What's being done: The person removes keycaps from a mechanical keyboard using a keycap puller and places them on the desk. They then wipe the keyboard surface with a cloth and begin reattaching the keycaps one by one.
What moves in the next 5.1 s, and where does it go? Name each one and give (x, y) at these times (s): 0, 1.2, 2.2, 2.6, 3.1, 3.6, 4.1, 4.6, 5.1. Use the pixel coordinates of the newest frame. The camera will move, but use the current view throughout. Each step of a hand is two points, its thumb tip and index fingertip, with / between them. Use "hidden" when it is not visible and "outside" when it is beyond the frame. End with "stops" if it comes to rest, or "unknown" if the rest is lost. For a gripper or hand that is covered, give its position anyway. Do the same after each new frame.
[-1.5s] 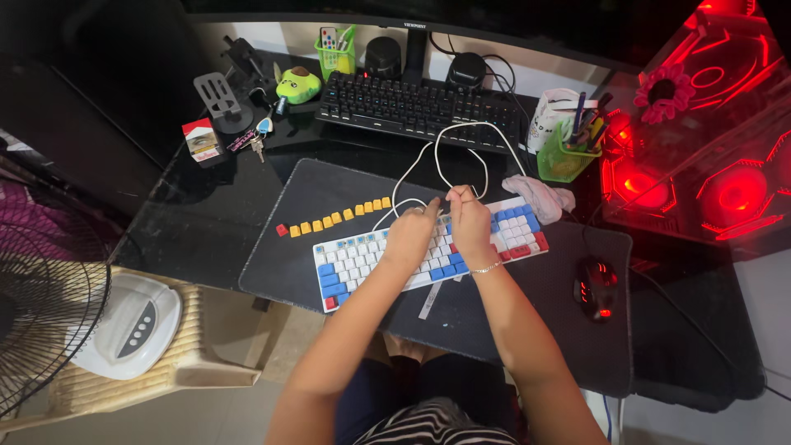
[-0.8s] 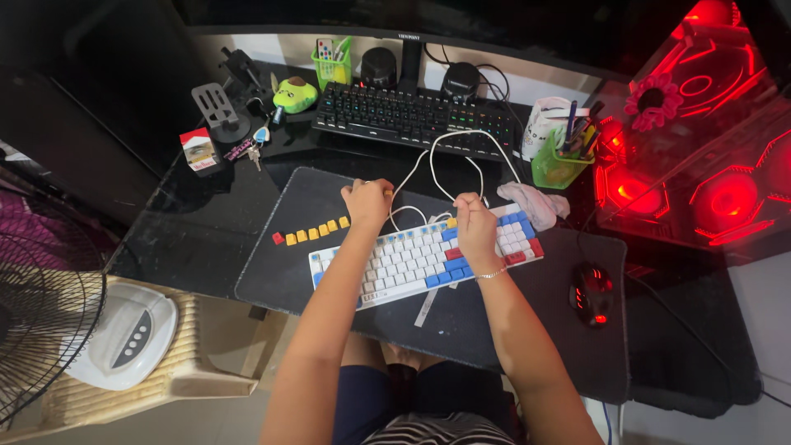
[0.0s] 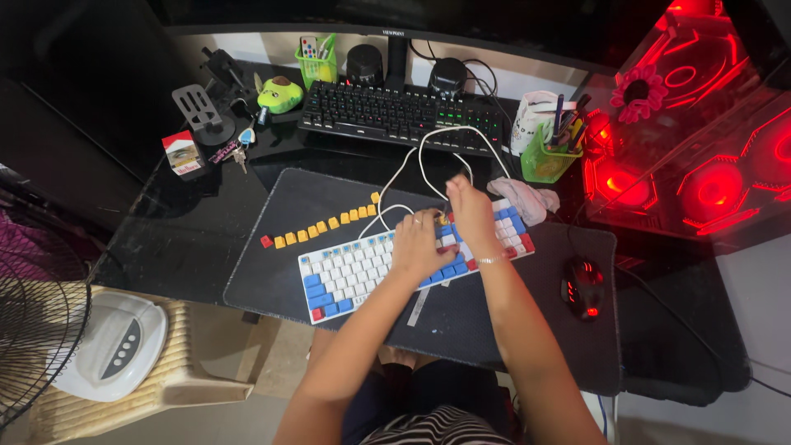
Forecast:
keycap puller: (450, 201) (454, 209) (466, 202) (471, 200) (469, 200) (469, 201) (472, 200) (473, 199) (472, 184)
yellow keycap: (444, 220) hidden (441, 204) (373, 176) (389, 188) (385, 191) stops
left hand: (456, 249)/(436, 211) (452, 221)/(448, 211) (440, 212)/(434, 202) (373, 181)/(367, 174) (387, 197)/(384, 189) (382, 202)/(380, 189) (378, 197)/(374, 185) (445, 231)/(436, 202) (457, 239)/(441, 205)
right hand: (449, 184)/(450, 186) (456, 194)/(458, 196) (495, 188)/(494, 188) (472, 196)/(471, 197) (470, 197)/(469, 199) (470, 196)/(469, 199) (476, 195)/(473, 197) (477, 194)/(474, 196) (464, 183)/(464, 187)

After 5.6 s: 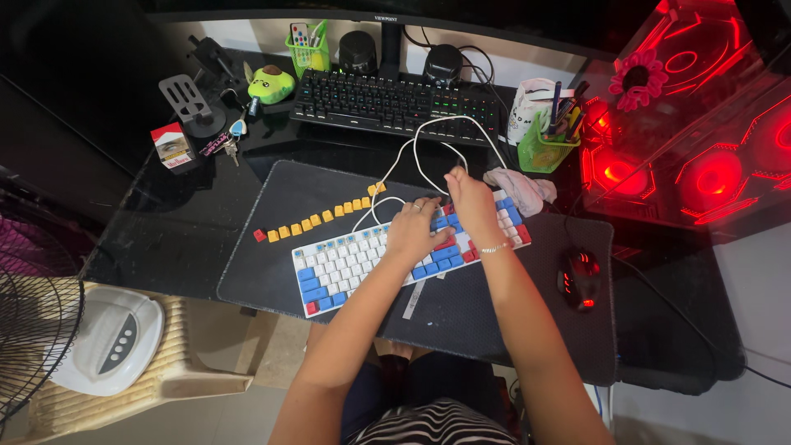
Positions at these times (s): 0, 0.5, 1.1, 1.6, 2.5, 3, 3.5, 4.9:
keycap puller: (456, 177) (458, 198) (472, 195) (466, 196) (489, 183) (475, 183) (460, 174) (476, 195)
red keycap: (447, 209) (447, 213) (454, 203) (444, 203) (399, 185) (395, 186) stops
left hand: (452, 233)/(438, 201) (450, 218)/(446, 208) (456, 213)/(453, 195) (443, 211)/(441, 200) (396, 190)/(394, 184) (433, 210)/(424, 179) (462, 224)/(451, 199) (460, 210)/(462, 193)
right hand: (447, 176)/(453, 179) (454, 190)/(456, 193) (480, 187)/(473, 191) (475, 183)/(468, 188) (494, 177)/(489, 178) (475, 175)/(474, 180) (451, 174)/(458, 176) (469, 189)/(471, 189)

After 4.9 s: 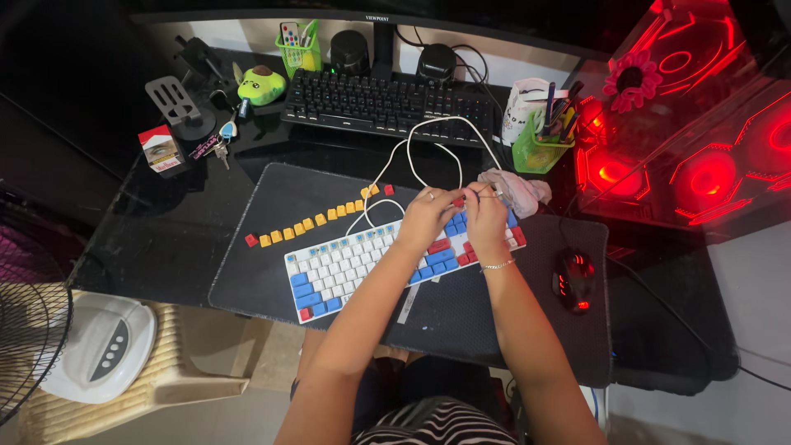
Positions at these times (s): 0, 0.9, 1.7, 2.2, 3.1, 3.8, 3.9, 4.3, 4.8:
keycap puller: (475, 195) (498, 190) (470, 199) (314, 214) (309, 252) (318, 253) (319, 247) (315, 240) (333, 225)
red keycap: (459, 201) (414, 190) (399, 188) stops
white keycap: hidden hidden hidden hidden hidden (301, 263) (304, 262) (299, 256) (264, 251)
left hand: (459, 211)/(460, 193) (416, 192)/(419, 182) (357, 223)/(347, 198) (326, 286)/(290, 233) (309, 272)/(301, 254) (308, 266)/(303, 255) (309, 267)/(301, 254) (302, 264)/(292, 256) (268, 258)/(257, 248)
right hand: (467, 189)/(469, 189) (495, 183)/(491, 183) (457, 193)/(464, 193) (303, 211)/(309, 219) (296, 258)/(304, 250) (305, 259)/(311, 252) (313, 248)/(317, 244) (320, 230)/(321, 230) (328, 220)/(331, 221)

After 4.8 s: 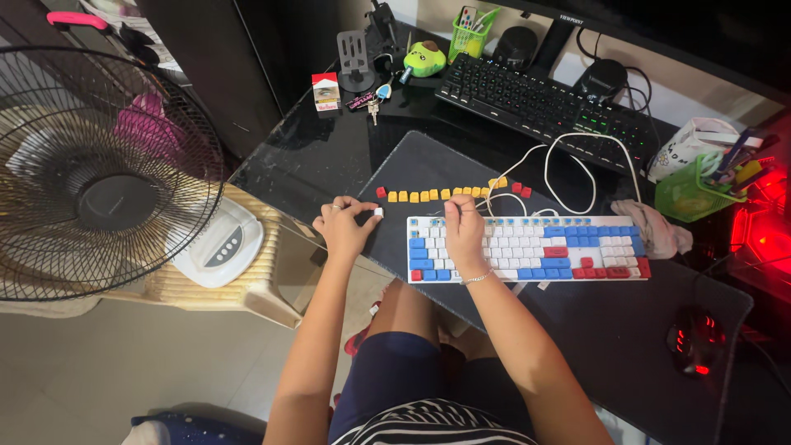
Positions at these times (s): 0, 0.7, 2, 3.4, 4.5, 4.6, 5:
keycap puller: (450, 209) (447, 213) (434, 228) (463, 217) (440, 195) (440, 199) (438, 228)
left hand: (379, 220)/(373, 208) (432, 258)/(423, 212) (424, 242)/(423, 230) (394, 225)/(394, 212) (440, 268)/(429, 220) (440, 265)/(431, 226) (432, 246)/(430, 228)
right hand: (448, 203)/(450, 204) (438, 208)/(448, 203) (424, 235)/(431, 223) (457, 216)/(460, 213) (428, 214)/(436, 203) (428, 219)/(437, 209) (427, 238)/(432, 225)

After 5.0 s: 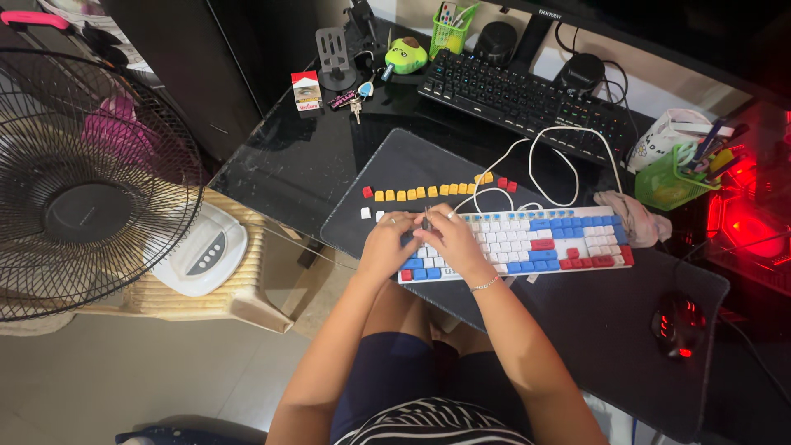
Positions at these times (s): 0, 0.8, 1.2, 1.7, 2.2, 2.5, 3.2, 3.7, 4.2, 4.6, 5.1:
keycap puller: (426, 222) (439, 221) (453, 214) (453, 216) (453, 212) (451, 193) (428, 208) (443, 221) (450, 224) (454, 185) (434, 195)
white keycap: hidden (421, 226) (402, 226) (392, 209) stops
left hand: (421, 240)/(418, 223) (420, 235)/(416, 222) (401, 230)/(396, 219) (392, 218)/(388, 205) (389, 217)/(385, 200) (439, 266)/(428, 212) (438, 265)/(423, 213) (434, 234)/(431, 220) (438, 236)/(432, 222) (436, 241)/(428, 215) (431, 242)/(426, 220)
right hand: (416, 233)/(421, 219) (429, 220)/(432, 217) (444, 208)/(444, 207) (444, 209)/(442, 213) (455, 205)/(448, 217) (440, 196)/(442, 200) (426, 211)/(432, 212) (433, 221)/(439, 218) (442, 221)/(445, 219) (436, 197)/(438, 199) (423, 209)/(432, 211)

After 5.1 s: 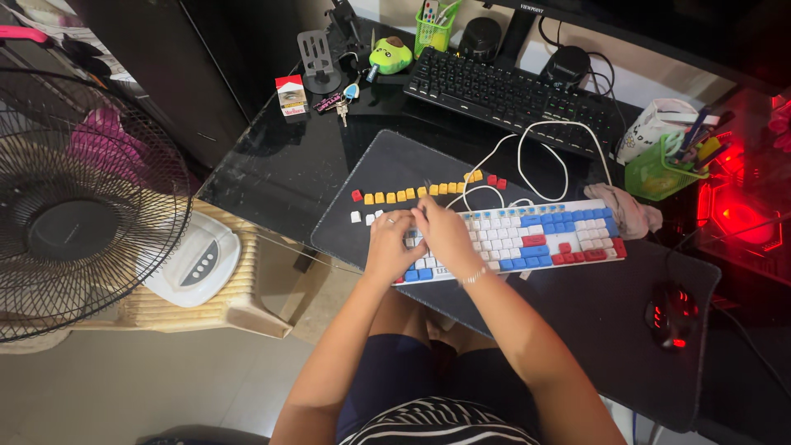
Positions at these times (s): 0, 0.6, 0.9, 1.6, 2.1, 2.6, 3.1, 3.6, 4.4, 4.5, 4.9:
keycap puller: (425, 198) (441, 228) (444, 226) (453, 214) (458, 214) (449, 205) (441, 218) (448, 229) (465, 223) stops
white keycap: hidden hidden (428, 227) (392, 202) (388, 208) (389, 209) (390, 210) (390, 210) (390, 210) (390, 210) hidden
left hand: (423, 245)/(417, 222) (428, 238)/(426, 227) (427, 236)/(426, 212) (392, 204)/(391, 195) (388, 213)/(390, 202) (432, 241)/(422, 208) (439, 252)/(429, 220) (434, 236)/(434, 226) (410, 214)/(411, 199) (404, 205)/(404, 193) (403, 212)/(405, 202)
right hand: (414, 212)/(423, 214) (429, 233)/(433, 222) (434, 226)/(436, 220) (444, 212)/(444, 210) (449, 211)/(447, 215) (440, 207)/(442, 207) (432, 220)/(439, 216) (434, 233)/(439, 224) (454, 218)/(456, 219) stops

